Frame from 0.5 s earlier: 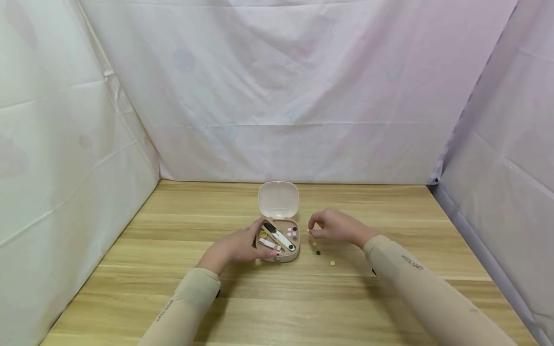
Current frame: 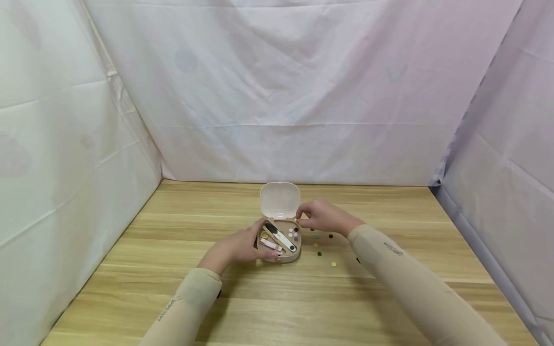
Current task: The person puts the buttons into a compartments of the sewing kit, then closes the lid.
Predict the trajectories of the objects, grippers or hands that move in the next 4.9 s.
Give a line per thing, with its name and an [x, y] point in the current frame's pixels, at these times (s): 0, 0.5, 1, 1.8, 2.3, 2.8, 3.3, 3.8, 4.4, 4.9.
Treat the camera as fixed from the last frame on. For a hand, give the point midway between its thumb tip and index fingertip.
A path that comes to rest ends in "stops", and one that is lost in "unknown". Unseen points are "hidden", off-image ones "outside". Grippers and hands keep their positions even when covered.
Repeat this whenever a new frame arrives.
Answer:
right hand: [299, 223] [294, 224] [293, 227] [294, 227] [298, 223] [306, 221] [312, 219] [315, 220] [317, 229] [318, 237]

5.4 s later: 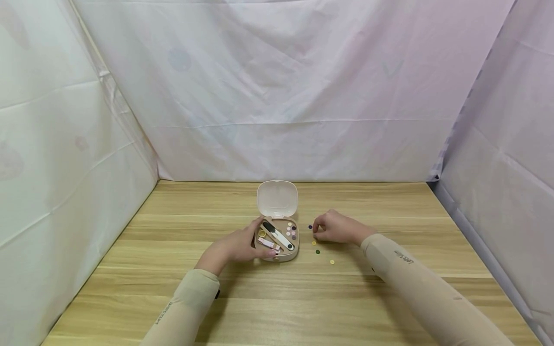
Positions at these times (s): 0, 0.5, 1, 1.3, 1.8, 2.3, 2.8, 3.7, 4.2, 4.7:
light blue button: [314, 235] [315, 235] [315, 235] [315, 235] [315, 236] [315, 232] [315, 227] [312, 224] [308, 222] [304, 221]
right hand: [315, 237] [316, 237] [317, 238] [317, 239] [317, 239] [317, 235] [317, 230] [314, 225] [311, 223] [308, 223]

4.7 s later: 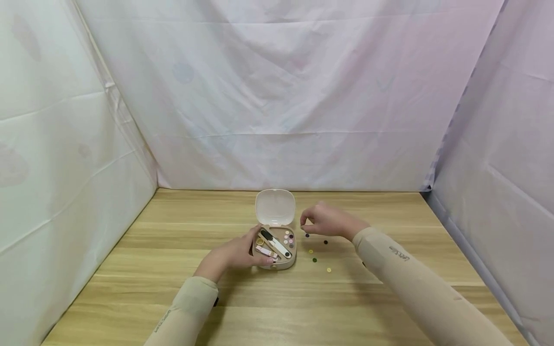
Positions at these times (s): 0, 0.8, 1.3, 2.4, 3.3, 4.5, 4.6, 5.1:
light blue button: [301, 228] [289, 232] [284, 235] stops
right hand: [304, 230] [291, 235] [285, 239] [283, 240] [286, 227] [328, 263] [329, 266] [331, 273]

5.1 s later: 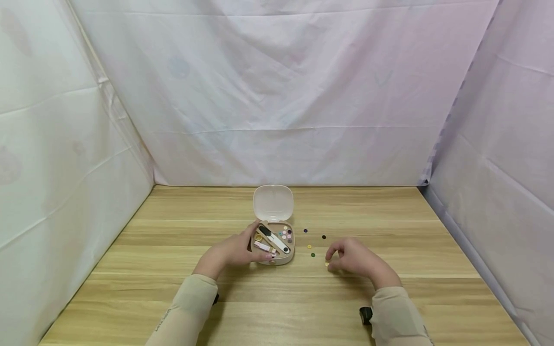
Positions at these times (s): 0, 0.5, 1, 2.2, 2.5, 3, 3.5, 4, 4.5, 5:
pale yellow button: [327, 264] [327, 265] [328, 265] [321, 246] [314, 240] [305, 231] [294, 226] [283, 222] [280, 227] [280, 226]
right hand: [329, 268] [330, 271] [330, 270] [323, 250] [317, 244] [307, 234] [296, 229] [286, 225] [282, 229] [283, 229]

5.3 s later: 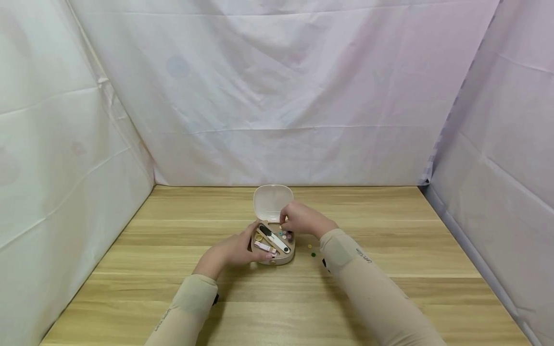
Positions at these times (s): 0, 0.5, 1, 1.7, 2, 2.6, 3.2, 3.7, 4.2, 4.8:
right hand: [283, 229] [286, 224] [294, 219] [305, 231] [310, 240] [312, 249] stops

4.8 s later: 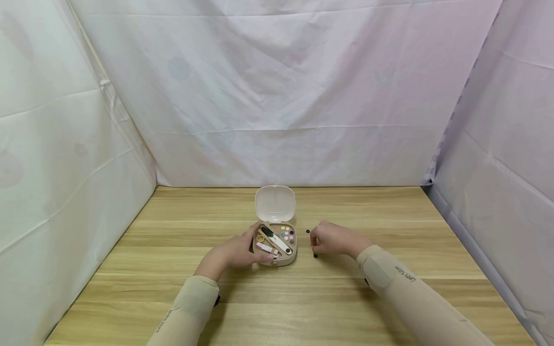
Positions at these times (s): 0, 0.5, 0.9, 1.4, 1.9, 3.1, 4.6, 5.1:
golden yellow button: [312, 247] [311, 240] [308, 234] [301, 230] [291, 228] [281, 230] [288, 235] [288, 235]
right hand: [316, 251] [314, 242] [312, 236] [304, 232] [294, 230] [284, 233] [312, 232] [321, 235]

